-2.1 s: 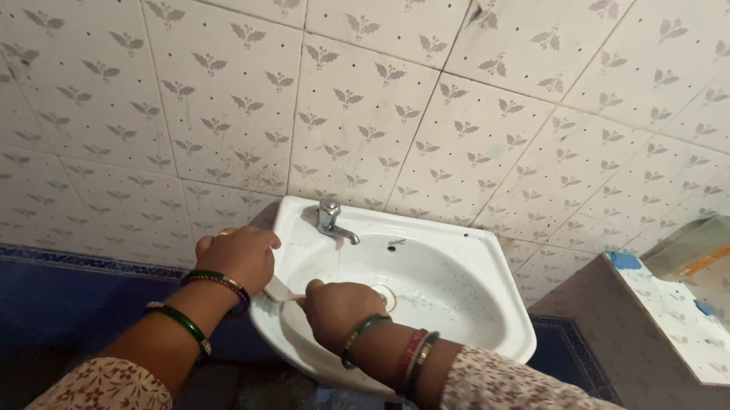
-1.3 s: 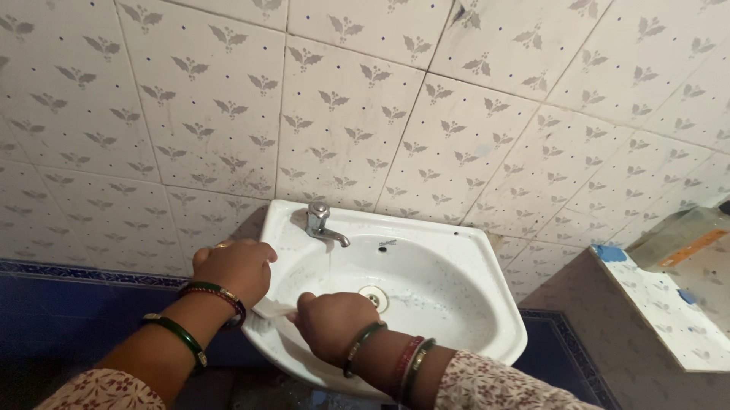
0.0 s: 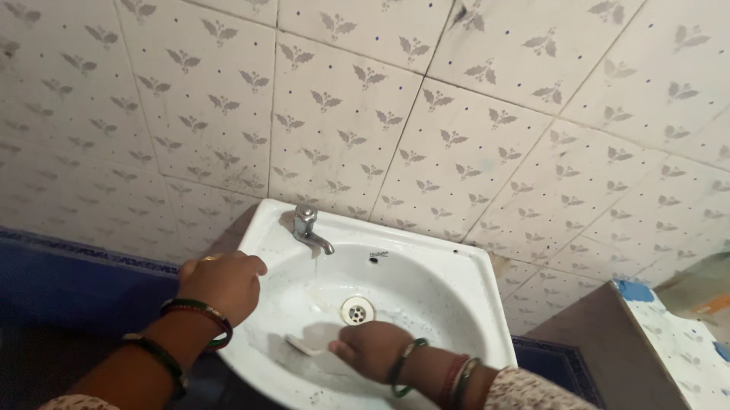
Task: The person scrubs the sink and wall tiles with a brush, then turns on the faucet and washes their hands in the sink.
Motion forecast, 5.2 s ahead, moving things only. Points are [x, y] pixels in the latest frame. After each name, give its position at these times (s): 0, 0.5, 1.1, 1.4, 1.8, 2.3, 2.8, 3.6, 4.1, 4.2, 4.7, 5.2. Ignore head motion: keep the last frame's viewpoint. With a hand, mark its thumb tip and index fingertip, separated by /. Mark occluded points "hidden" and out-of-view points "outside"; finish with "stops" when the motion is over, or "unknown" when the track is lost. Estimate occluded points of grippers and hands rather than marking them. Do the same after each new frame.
white scrub brush: [314, 347] [342, 350] [381, 357] [307, 347] [337, 352] [354, 349] [357, 341] [290, 333] [285, 322] [310, 306] [312, 299] [308, 305]
left hand: [250, 278]/[262, 274] [282, 294]/[297, 290] [280, 292]/[293, 286] [280, 293]/[292, 290] [274, 294]/[288, 289] [266, 293]/[283, 289] [266, 292]/[282, 292] [264, 294]/[282, 292] [259, 293]/[275, 288] [256, 290]/[274, 288] [262, 281]/[280, 277] [264, 270]/[281, 267]
right hand: [332, 345]/[349, 355] [361, 349]/[380, 355] [395, 353]/[414, 355] [336, 349]/[355, 356] [356, 352]/[375, 353] [370, 347]/[390, 352] [372, 343]/[393, 345] [305, 337]/[327, 349] [307, 326]/[325, 335] [318, 315]/[333, 326] [321, 310]/[333, 324] [305, 314]/[319, 329]

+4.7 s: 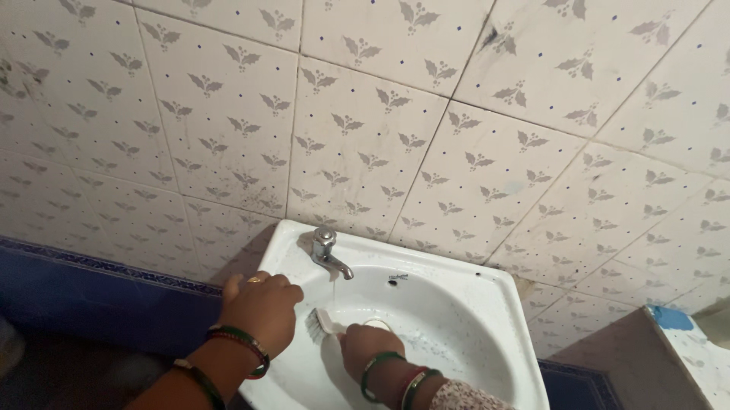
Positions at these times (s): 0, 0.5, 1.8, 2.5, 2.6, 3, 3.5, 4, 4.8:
white scrub brush: [327, 326] [324, 332] [300, 341] [304, 309] [327, 304] [317, 293] [338, 289] [369, 295] [331, 337]
left hand: [278, 311]/[295, 306] [279, 298]/[297, 293] [274, 296]/[287, 288] [282, 294]/[295, 285] [282, 297]/[296, 285] [278, 294]/[292, 285] [277, 293]/[294, 283] [277, 295]/[296, 285] [282, 296]/[300, 287]
right hand: [337, 338]/[350, 352] [321, 342]/[334, 358] [305, 346]/[317, 350] [322, 313]/[329, 314] [341, 307]/[347, 310] [331, 301]/[334, 303] [345, 297]/[351, 301] [379, 301]/[386, 306] [341, 343]/[352, 351]

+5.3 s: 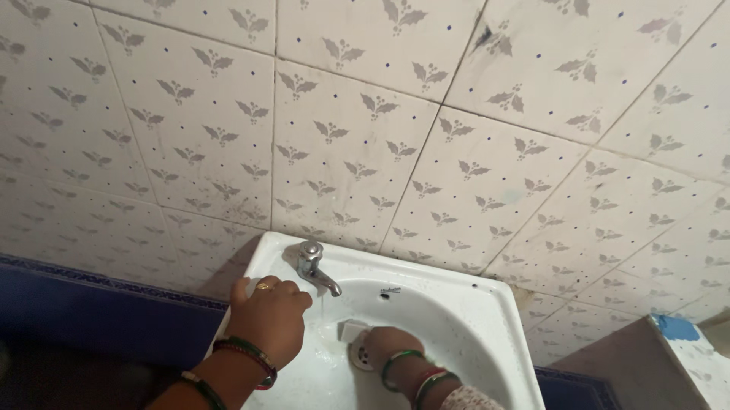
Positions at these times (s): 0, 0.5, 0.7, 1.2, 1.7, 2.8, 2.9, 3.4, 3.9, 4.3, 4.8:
white scrub brush: [355, 333] [356, 340] [339, 357] [335, 382] [334, 392] outside outside outside outside outside outside
left hand: [285, 316]/[306, 309] [298, 322]/[312, 319] [302, 322]/[317, 320] [307, 325]/[321, 323] [307, 334]/[319, 331] [300, 365]/[316, 354] [298, 365]/[313, 354] [289, 357]/[305, 353] [265, 347]/[288, 342] [268, 350]/[289, 347] [247, 341]/[273, 340]
right hand: [354, 345]/[364, 352] [363, 349]/[370, 352] [350, 383]/[356, 378] [345, 396]/[362, 399] [352, 395]/[369, 402] outside outside outside outside outside outside

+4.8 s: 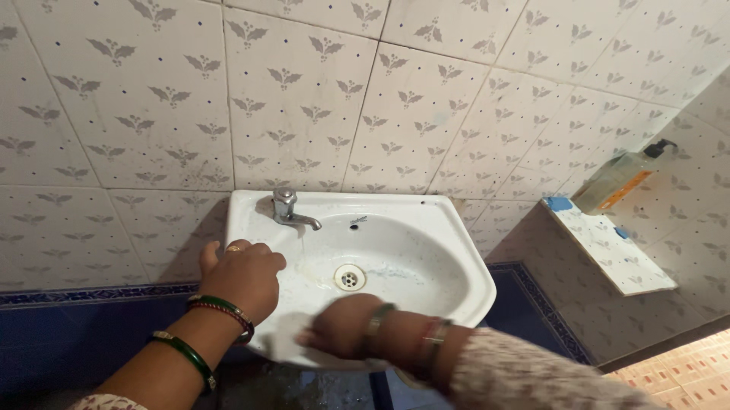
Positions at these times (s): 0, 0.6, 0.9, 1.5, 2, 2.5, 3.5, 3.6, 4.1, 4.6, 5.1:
white scrub brush: [287, 344] [250, 340] [284, 348] [325, 351] [321, 357] [383, 348] [425, 335] [415, 338] [456, 329] [454, 320] [449, 318]
left hand: [261, 277]/[280, 274] [246, 270]/[267, 264] [247, 270]/[268, 265] [273, 281]/[288, 279] [292, 291]/[309, 287] [355, 291]/[366, 287] [345, 286]/[354, 281] [345, 284]/[354, 278] [347, 287]/[355, 288] [358, 286]/[371, 285] [384, 284]/[393, 284]
right hand: [297, 338]/[333, 347] [265, 335]/[304, 341] [295, 345]/[333, 348] [332, 344]/[366, 353] [333, 357]/[365, 362] [395, 344]/[419, 351] [428, 329]/[454, 344] [420, 331]/[447, 344] [458, 326]/[475, 341] [458, 321]/[473, 336] [458, 313]/[481, 327]

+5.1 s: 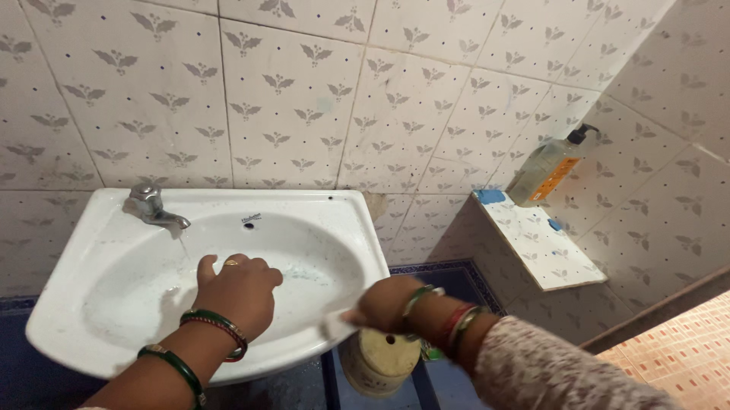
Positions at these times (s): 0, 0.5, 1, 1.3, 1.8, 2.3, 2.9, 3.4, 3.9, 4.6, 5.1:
white scrub brush: [338, 326] [336, 327] [375, 303] [384, 274] [386, 251] [386, 260] [355, 321] [289, 350] [259, 361] [256, 332] [254, 319]
left hand: [256, 291]/[275, 290] [289, 291]/[303, 288] [296, 291]/[312, 289] [299, 292]/[313, 290] [327, 290]/[336, 290] [326, 287]/[336, 290] [300, 290]/[314, 285] [246, 291]/[265, 288] [178, 296]/[203, 294] [107, 292]/[137, 289] [105, 271]/[134, 265]
right hand: [345, 320]/[376, 335] [339, 323]/[375, 332] [379, 300]/[401, 312] [389, 270]/[410, 287] [392, 251]/[403, 274] [394, 258]/[408, 282] [362, 317]/[384, 336] [294, 350]/[326, 362] [260, 363]/[301, 377] [265, 333]/[295, 339] [279, 323]/[281, 313]

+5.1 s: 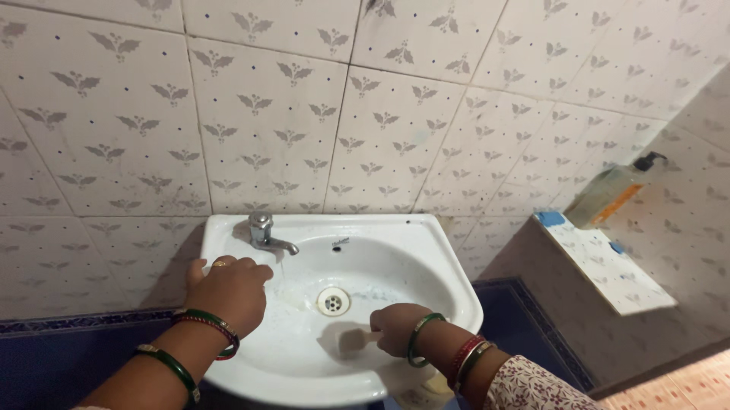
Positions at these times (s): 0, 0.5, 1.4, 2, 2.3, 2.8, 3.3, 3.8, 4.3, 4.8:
white scrub brush: [357, 338] [343, 279] [333, 233] [354, 233] [311, 238] [314, 240] [315, 256] [279, 298] [246, 322] [253, 294]
chrome faucet: [266, 236] [278, 248] [279, 231] [278, 233] [280, 232] [283, 235] [290, 245] [262, 245] [260, 239] [258, 238]
left hand: [249, 291]/[265, 285] [263, 237]/[272, 229] [289, 237]/[263, 226] [286, 238]/[263, 227] [286, 238]/[265, 223] [288, 239]/[270, 223] [281, 247]/[290, 239] [281, 274]/[275, 252] [254, 274]/[245, 268] [248, 270]/[239, 259]
right hand: [383, 342]/[378, 333] [372, 290]/[365, 279] [355, 244]/[351, 240] [364, 242]/[368, 243] [322, 252]/[325, 250] [324, 257]/[329, 253] [326, 273]/[331, 270] [297, 302]/[296, 296] [272, 325]/[265, 314] [273, 309]/[270, 301]

